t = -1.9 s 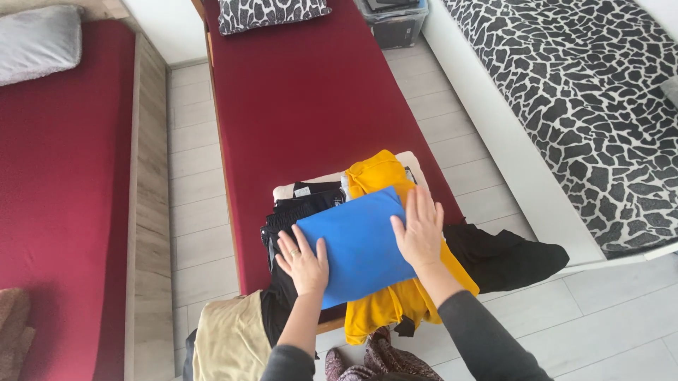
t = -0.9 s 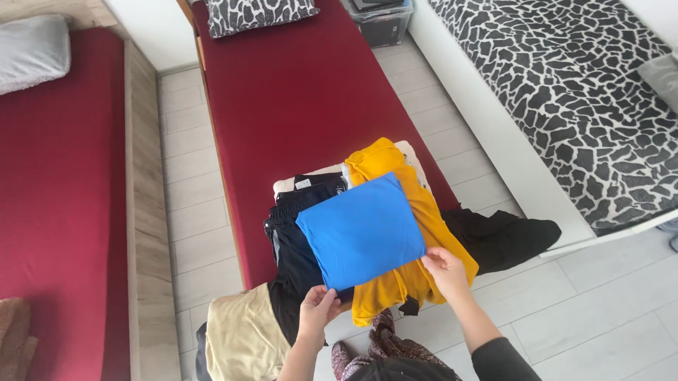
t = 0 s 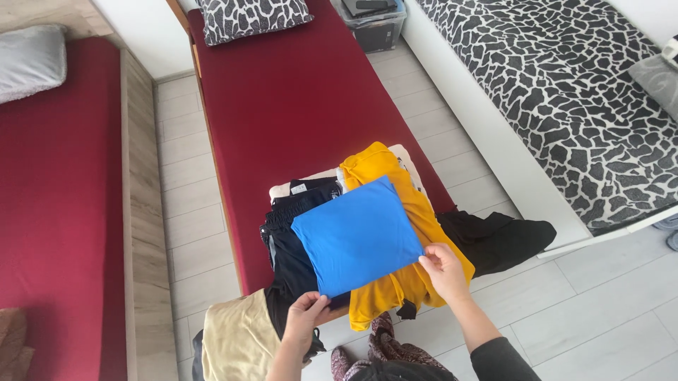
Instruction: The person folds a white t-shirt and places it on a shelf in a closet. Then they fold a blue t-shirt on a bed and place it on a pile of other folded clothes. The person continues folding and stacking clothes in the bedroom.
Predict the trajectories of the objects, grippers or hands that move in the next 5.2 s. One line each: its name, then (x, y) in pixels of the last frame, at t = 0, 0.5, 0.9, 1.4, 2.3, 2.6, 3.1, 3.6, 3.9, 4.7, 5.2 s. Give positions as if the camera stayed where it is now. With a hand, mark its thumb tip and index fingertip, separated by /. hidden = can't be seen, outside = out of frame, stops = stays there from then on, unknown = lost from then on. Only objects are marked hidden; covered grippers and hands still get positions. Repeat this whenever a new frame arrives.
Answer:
folded blue t-shirt: (357, 237) (356, 237) (356, 236) (356, 238) (354, 235) (354, 240) (353, 237) (355, 238) (357, 240) (370, 291) (408, 310)
left hand: (324, 297)/(321, 299) (325, 286)/(324, 286) (324, 285)/(319, 294) (324, 269)/(326, 274) (319, 259)/(326, 272) (313, 263)/(318, 285) (312, 261)/(320, 281) (323, 259)/(327, 257) (329, 263)/(329, 257) (323, 294)/(334, 281) (359, 312)/(364, 286)
right hand: (421, 258)/(422, 255) (412, 208)/(410, 202) (385, 175)/(385, 180) (383, 182)/(387, 183) (391, 222)/(402, 227) (404, 219)/(404, 237) (342, 244)/(342, 210) (402, 223)/(405, 220) (393, 230)/(399, 228) (421, 303)/(421, 265) (463, 337)/(452, 291)

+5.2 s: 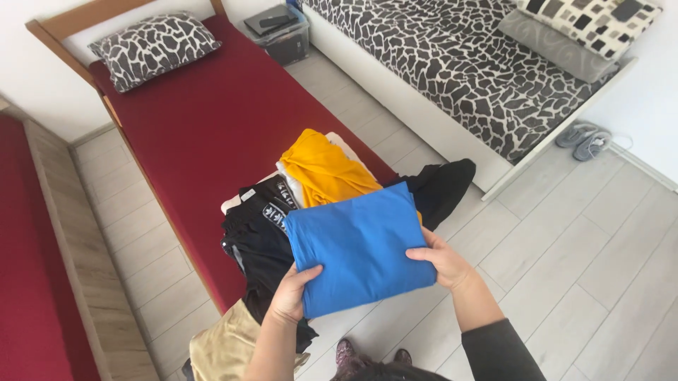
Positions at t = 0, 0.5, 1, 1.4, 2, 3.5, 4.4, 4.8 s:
folded blue t-shirt: (361, 250) (437, 262) (481, 269) (473, 269) (418, 239) (305, 202) (308, 202) (312, 203)
left hand: (321, 266)/(322, 247) (397, 261)/(396, 246) (441, 240)/(438, 235) (432, 238)/(440, 240) (382, 235)/(374, 223) (280, 226)/(274, 222) (299, 214)/(272, 208) (293, 237)/(288, 251)
right hand: (405, 249)/(392, 223) (482, 265)/(468, 245) (530, 290)/(527, 267) (526, 284)/(517, 270) (455, 228)/(446, 218) (329, 171)/(332, 169) (311, 187)/(304, 165) (339, 190)/(348, 187)

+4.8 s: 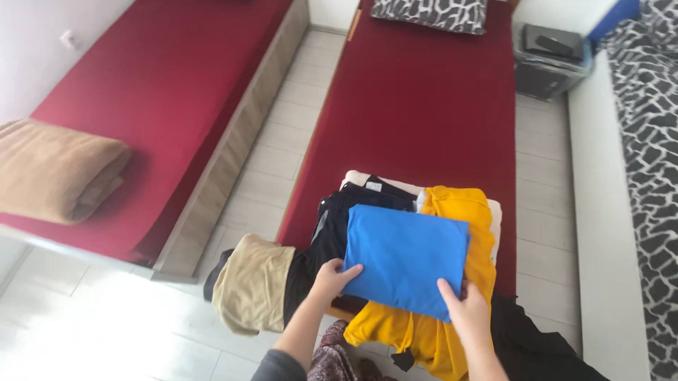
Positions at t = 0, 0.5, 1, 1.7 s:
folded blue t-shirt: (406, 259) (350, 324) outside hidden
left hand: (362, 266)/(349, 267) (302, 353)/(300, 334) outside unknown
right hand: (440, 281)/(451, 282) (397, 318)/(389, 283) outside outside

